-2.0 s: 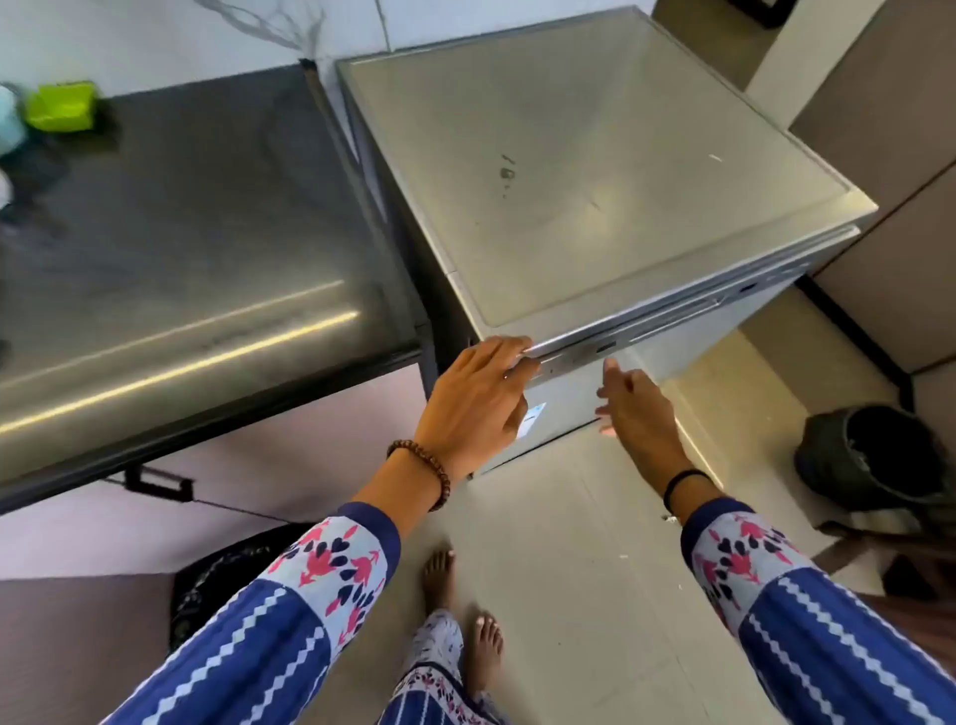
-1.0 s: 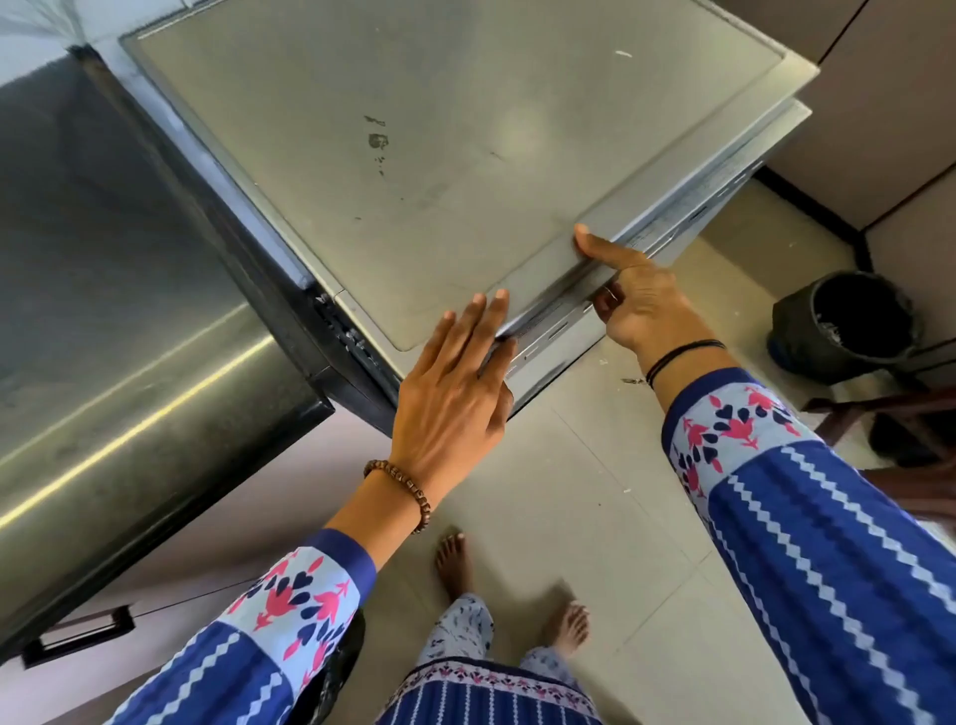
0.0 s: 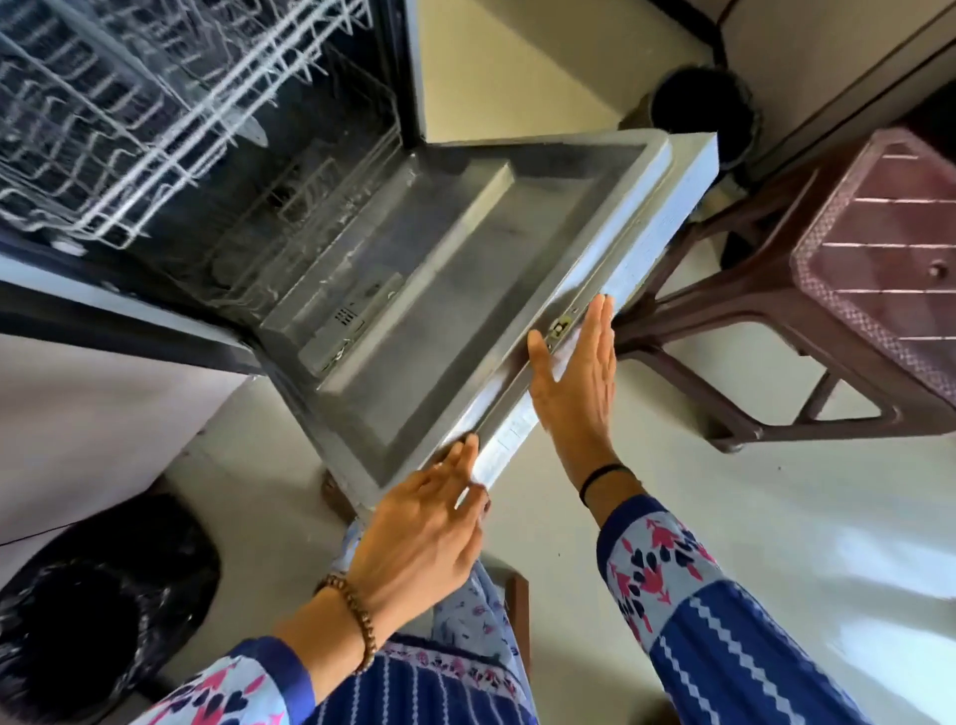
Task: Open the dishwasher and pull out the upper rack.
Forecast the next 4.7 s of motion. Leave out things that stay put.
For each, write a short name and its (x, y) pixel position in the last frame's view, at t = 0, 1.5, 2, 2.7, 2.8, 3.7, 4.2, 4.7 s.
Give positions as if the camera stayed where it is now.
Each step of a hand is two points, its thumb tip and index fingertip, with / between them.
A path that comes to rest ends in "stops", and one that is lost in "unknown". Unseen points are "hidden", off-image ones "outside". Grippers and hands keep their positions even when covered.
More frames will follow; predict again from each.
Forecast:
steel dishwasher door: (471, 299) (445, 331) (442, 342) stops
upper wire dishwasher rack: (164, 97) (164, 97) (164, 97) (164, 97) (164, 97) (164, 96) (182, 103) (196, 108)
left hand: (480, 514)/(468, 500) (526, 462)/(550, 431) (519, 456)/(545, 434) (487, 407)/(494, 372) (467, 392)/(470, 356) (140, 203)/(108, 151) (123, 193)/(142, 198) (214, 261)/(235, 261)
right hand: (539, 331)/(606, 296) (571, 424)/(583, 395) (564, 428)/(579, 401) (504, 381)/(508, 371) (481, 367)/(483, 356) (171, 92)/(225, 122) (186, 106)/(222, 120) (279, 168)/(284, 186)

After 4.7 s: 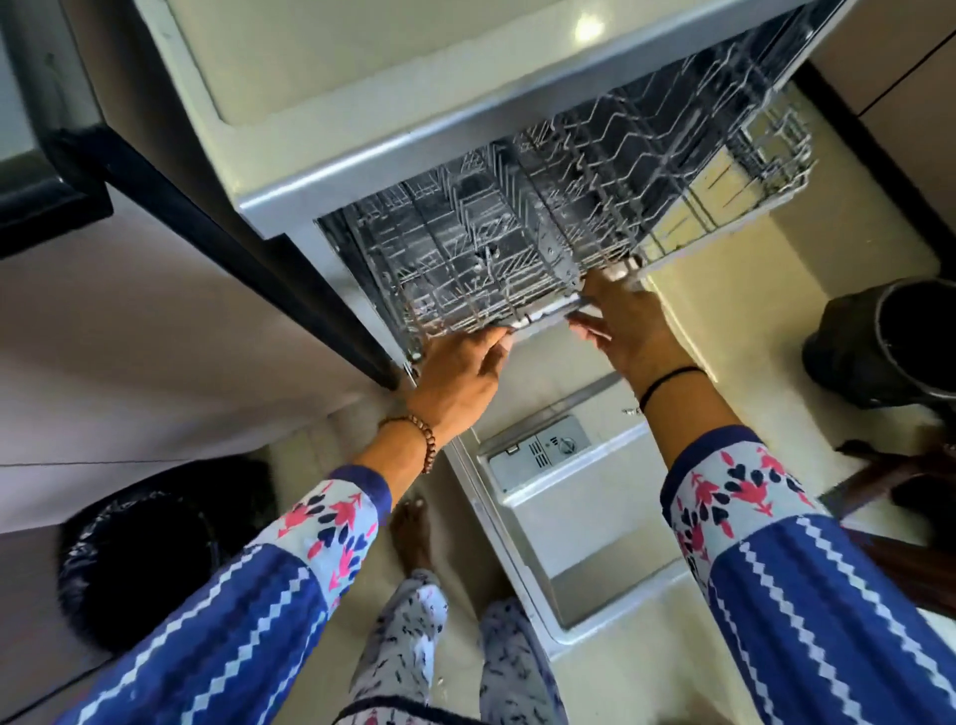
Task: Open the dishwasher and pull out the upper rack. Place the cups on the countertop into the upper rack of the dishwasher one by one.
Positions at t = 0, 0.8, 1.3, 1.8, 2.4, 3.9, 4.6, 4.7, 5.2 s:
upper wire dishwasher rack: (560, 209) (605, 261) (627, 315) (634, 343) (657, 350) stops
left hand: (502, 337)/(511, 339) (587, 473)/(593, 457) (660, 593)/(657, 565) (674, 644)/(670, 618) (617, 524)/(636, 502) outside outside outside unknown
right hand: (585, 273)/(581, 290) (655, 408)/(665, 409) (723, 510)/(731, 501) (741, 552)/(750, 557) (669, 481)/(689, 483) outside outside outside outside

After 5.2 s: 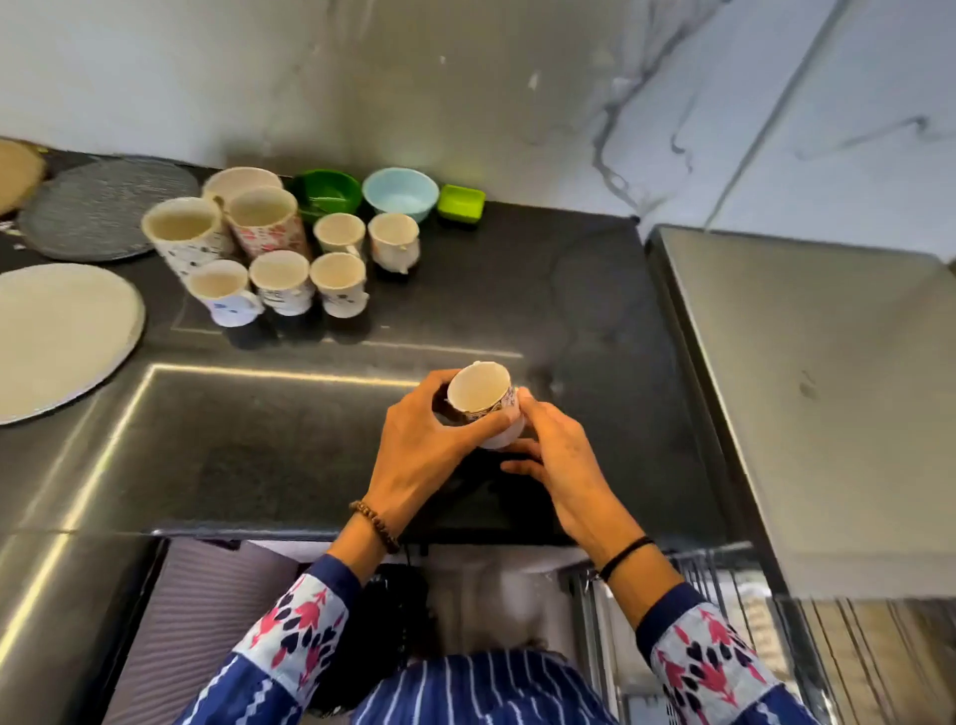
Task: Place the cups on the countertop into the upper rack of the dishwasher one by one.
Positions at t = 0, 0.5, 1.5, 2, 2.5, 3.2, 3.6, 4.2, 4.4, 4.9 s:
small cup with brown floral pattern: (487, 402) (744, 566) (836, 669) (777, 574) (749, 571) (760, 581) stops
left hand: (514, 418)/(481, 374) (765, 606)/(734, 525) (815, 692)/(790, 635) (767, 665)/(766, 638) (769, 660)/(770, 637) (755, 660)/(757, 637) (670, 627)/(668, 588) (437, 423)/(432, 390) (363, 375)/(359, 344) (353, 327)/(320, 282)
right hand: (523, 391)/(500, 403) (769, 552)/(714, 545) (852, 655)/(822, 652) (763, 569)/(791, 552) (746, 592)/(757, 554) (750, 637)/(742, 624) (686, 607)/(680, 591) (453, 405)/(451, 393) (390, 357)/(388, 346) (342, 303)/(359, 262)

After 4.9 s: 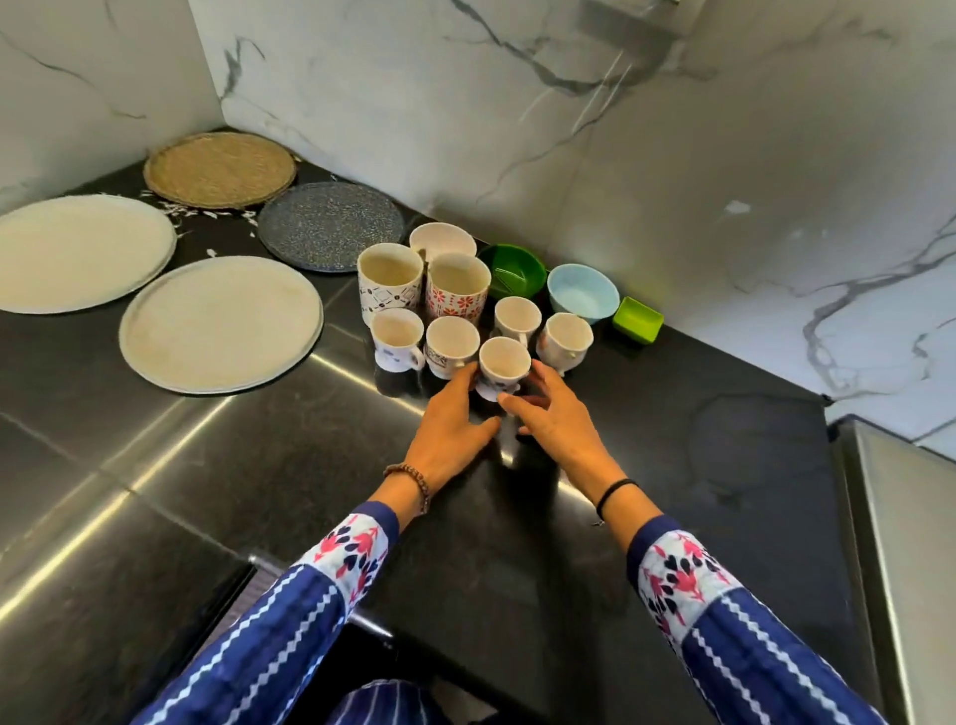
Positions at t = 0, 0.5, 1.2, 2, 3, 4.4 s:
small white cup with dark motif: (502, 368) (531, 403) (745, 694) outside outside outside
left hand: (501, 421)/(486, 363) (529, 432)/(515, 384) outside/(737, 642) outside outside outside
right hand: (500, 394)/(527, 354) (522, 418)/(545, 385) outside/(758, 665) outside outside outside

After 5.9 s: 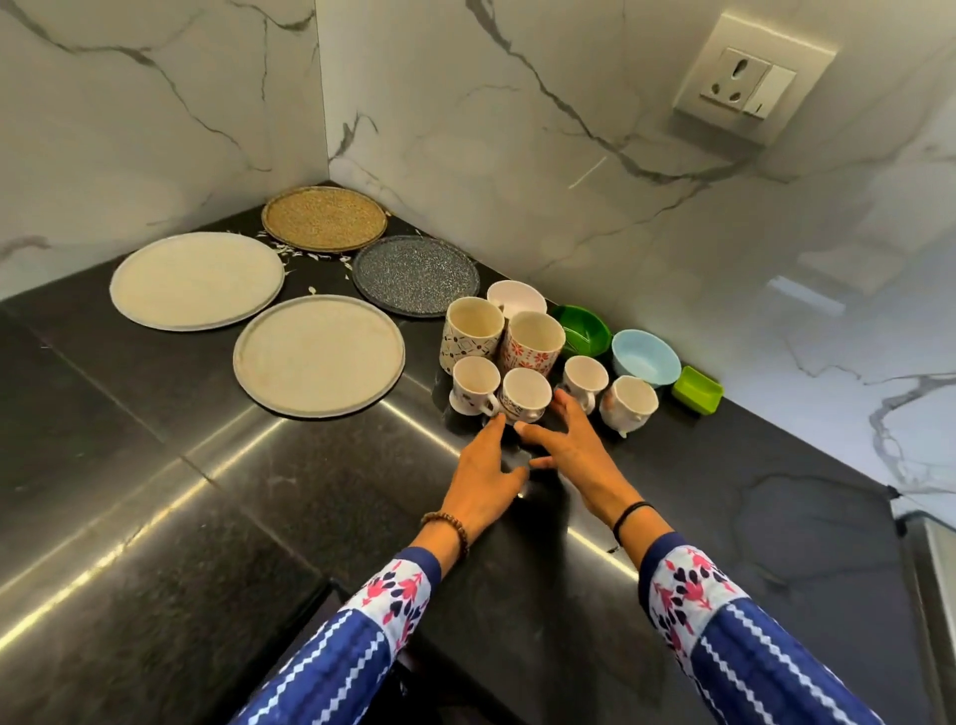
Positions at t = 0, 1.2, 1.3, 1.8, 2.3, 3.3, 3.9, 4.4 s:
small white cup with patterned band: (524, 396) (575, 501) (599, 523) outside outside outside outside outside
left hand: (527, 467)/(516, 409) (589, 536)/(574, 475) (613, 556)/(596, 496) outside/(752, 703) outside outside outside outside
right hand: (517, 427)/(552, 386) (590, 518)/(602, 484) (617, 542)/(625, 513) outside outside outside outside outside

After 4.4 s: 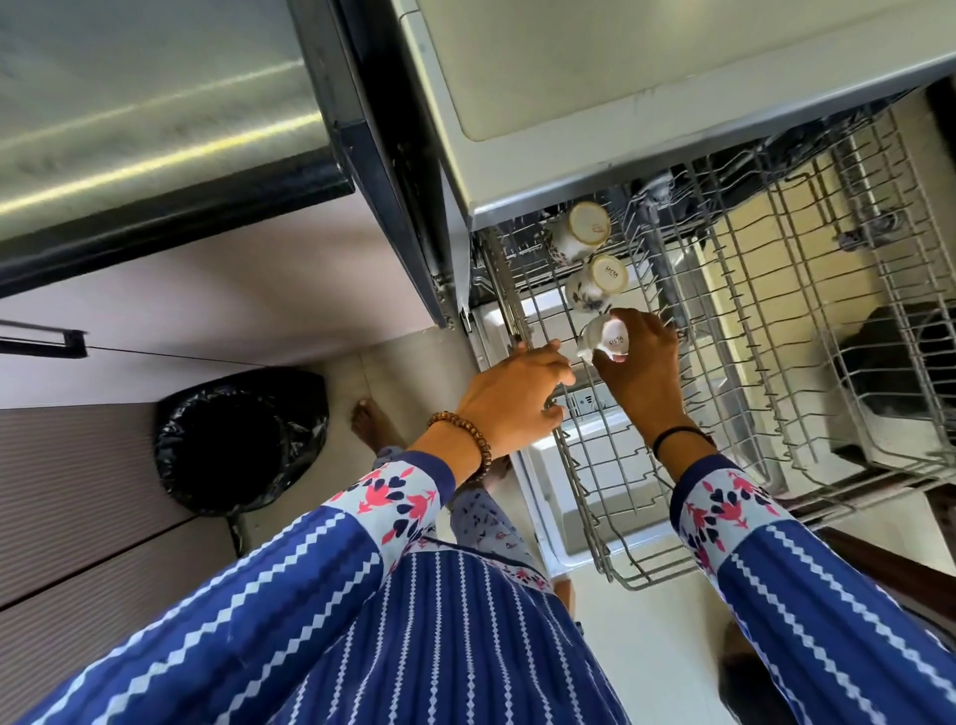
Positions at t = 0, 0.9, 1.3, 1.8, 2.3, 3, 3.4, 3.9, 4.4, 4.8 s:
small white cup with blue flower: outside outside outside outside outside outside outside outside outside (362, 243)
left hand: (568, 402)/(574, 371) (446, 364)/(455, 326) outside outside outside outside outside outside outside (246, 248)/(280, 193)
right hand: (597, 360)/(610, 323) (468, 353)/(470, 329) outside outside outside outside outside outside outside (343, 214)/(357, 206)

